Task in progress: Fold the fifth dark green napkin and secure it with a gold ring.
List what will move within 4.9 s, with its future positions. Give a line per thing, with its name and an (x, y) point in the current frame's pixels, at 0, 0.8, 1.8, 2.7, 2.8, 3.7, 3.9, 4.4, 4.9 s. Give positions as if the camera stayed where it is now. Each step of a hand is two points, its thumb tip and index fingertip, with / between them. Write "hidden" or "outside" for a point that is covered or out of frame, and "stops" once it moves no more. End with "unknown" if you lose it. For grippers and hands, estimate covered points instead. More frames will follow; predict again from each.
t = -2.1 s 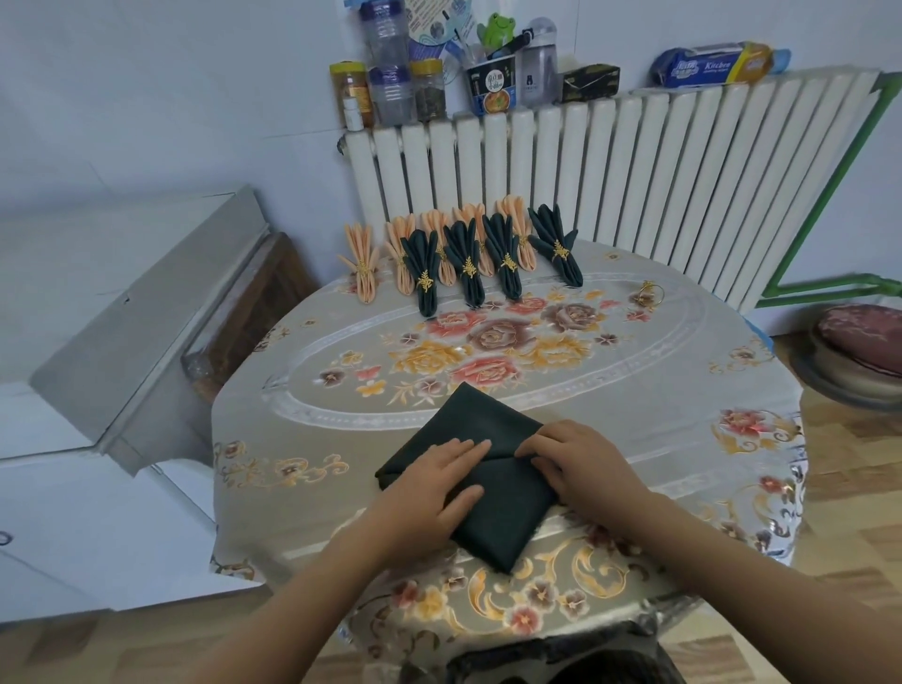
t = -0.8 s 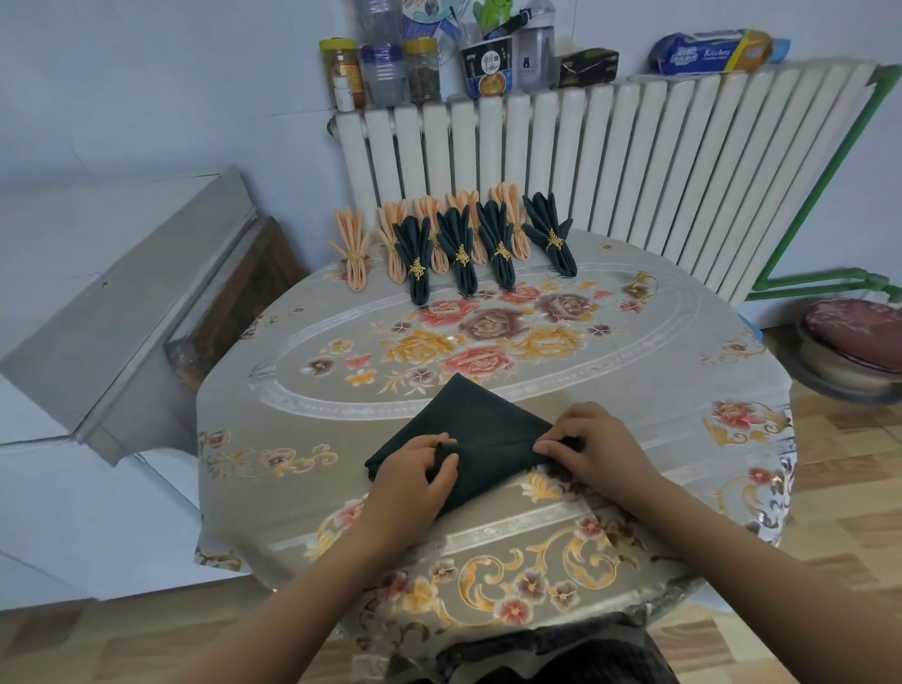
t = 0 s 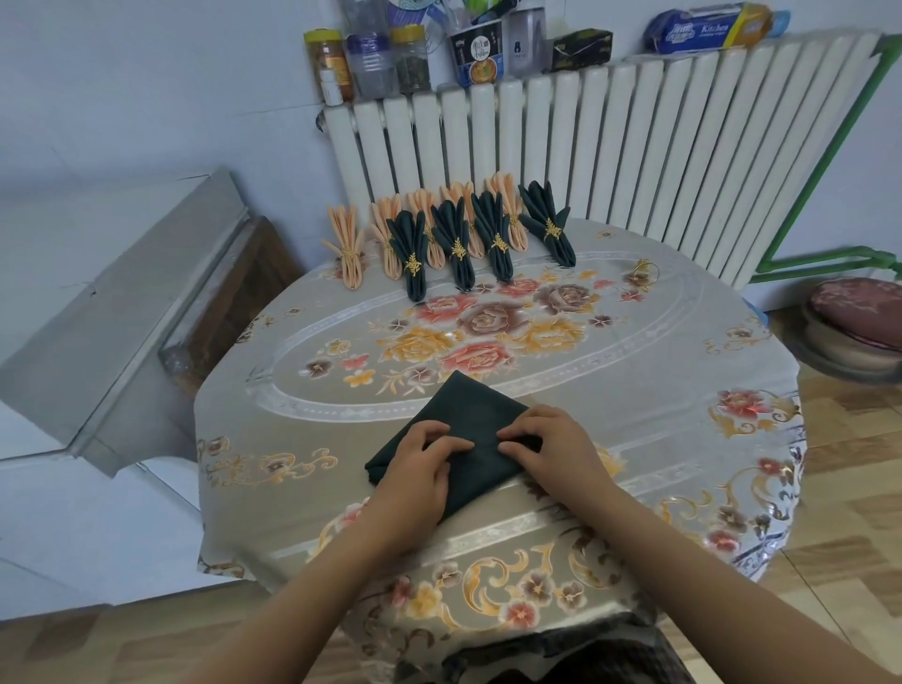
dark green cloth napkin: (468, 440) (469, 455) (468, 458) (462, 465) (463, 466) (466, 392) (467, 439) (453, 457) (444, 456)
left hand: (446, 457)/(471, 440) (494, 408)/(496, 396) (480, 452)/(486, 435) (480, 453)/(475, 416) (482, 453)/(474, 427) (481, 386)/(479, 395) (472, 429)/(471, 438) (440, 471)/(401, 459) (441, 460)/(435, 413)
right hand: (499, 436)/(495, 427) (499, 436)/(496, 427) (536, 450)/(536, 447) (523, 439)/(522, 415) (522, 438)/(523, 424) (531, 415)/(534, 407) (525, 448)/(528, 440) (527, 456)/(533, 451) (517, 443)/(515, 441)

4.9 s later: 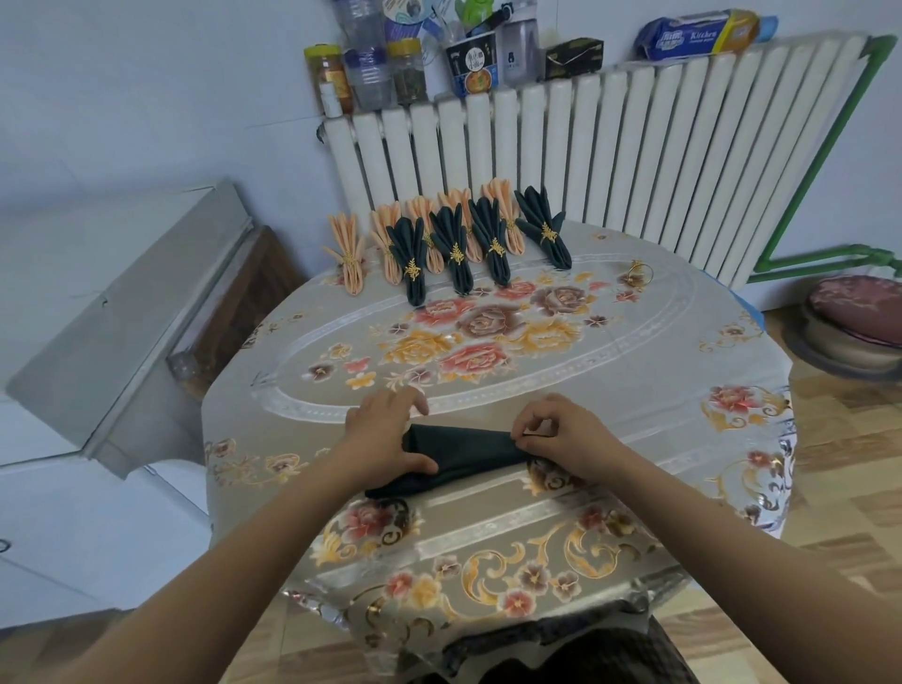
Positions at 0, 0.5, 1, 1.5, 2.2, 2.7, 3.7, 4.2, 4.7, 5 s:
dark green cloth napkin: (444, 454) (467, 451) (466, 423) (491, 387) (529, 291) (526, 293) (518, 336) (506, 374) (496, 417) (494, 421)
gold leaf napkin ring: (634, 272) (634, 272) (634, 272) (634, 272) (634, 272) (638, 270) (575, 334) (541, 371) (521, 428) (514, 427)
left hand: (441, 458)/(434, 413) (463, 453)/(462, 438) (474, 427)/(461, 410) (506, 372)/(498, 372) (534, 276)/(525, 283) (528, 282)/(522, 286) (516, 322)/(512, 323) (517, 363)/(512, 362) (497, 401)/(510, 393) (496, 404)/(506, 406)
right hand: (515, 440)/(512, 437) (515, 472)/(512, 454) (512, 434)/(515, 427) (543, 387)/(542, 386) (621, 288)/(641, 280) (629, 268)/(656, 268) (569, 351)/(568, 322) (528, 389)/(535, 358) (505, 440)/(529, 421) (499, 443)/(523, 426)

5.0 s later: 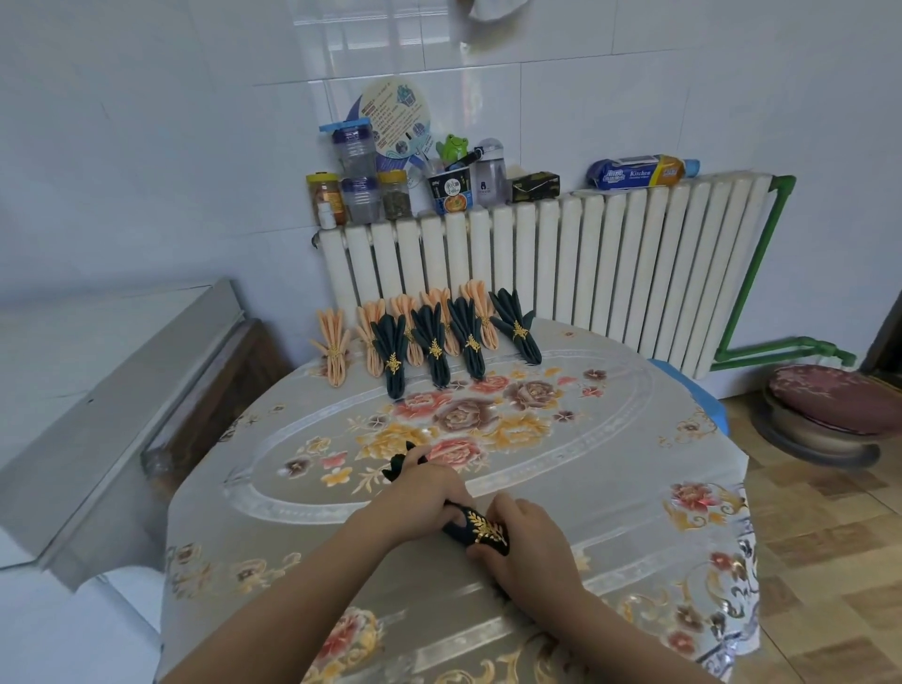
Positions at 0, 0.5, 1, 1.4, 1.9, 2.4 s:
dark green cloth napkin: (465, 522) (471, 516) (455, 549) (427, 529) (357, 387) (350, 370)
gold leaf napkin ring: (483, 529) (479, 521) (456, 550) (432, 531) (358, 389) (348, 373)
left hand: (466, 504)/(477, 505) (448, 496)/(435, 512) (440, 514)/(440, 524) (411, 499)/(416, 513) (340, 376)/(348, 385) (332, 362)/(341, 369)
right hand: (469, 546)/(492, 528) (479, 498)/(482, 501) (461, 524)/(467, 539) (433, 510)/(429, 513) (376, 384)/(368, 389) (369, 364)/(363, 367)

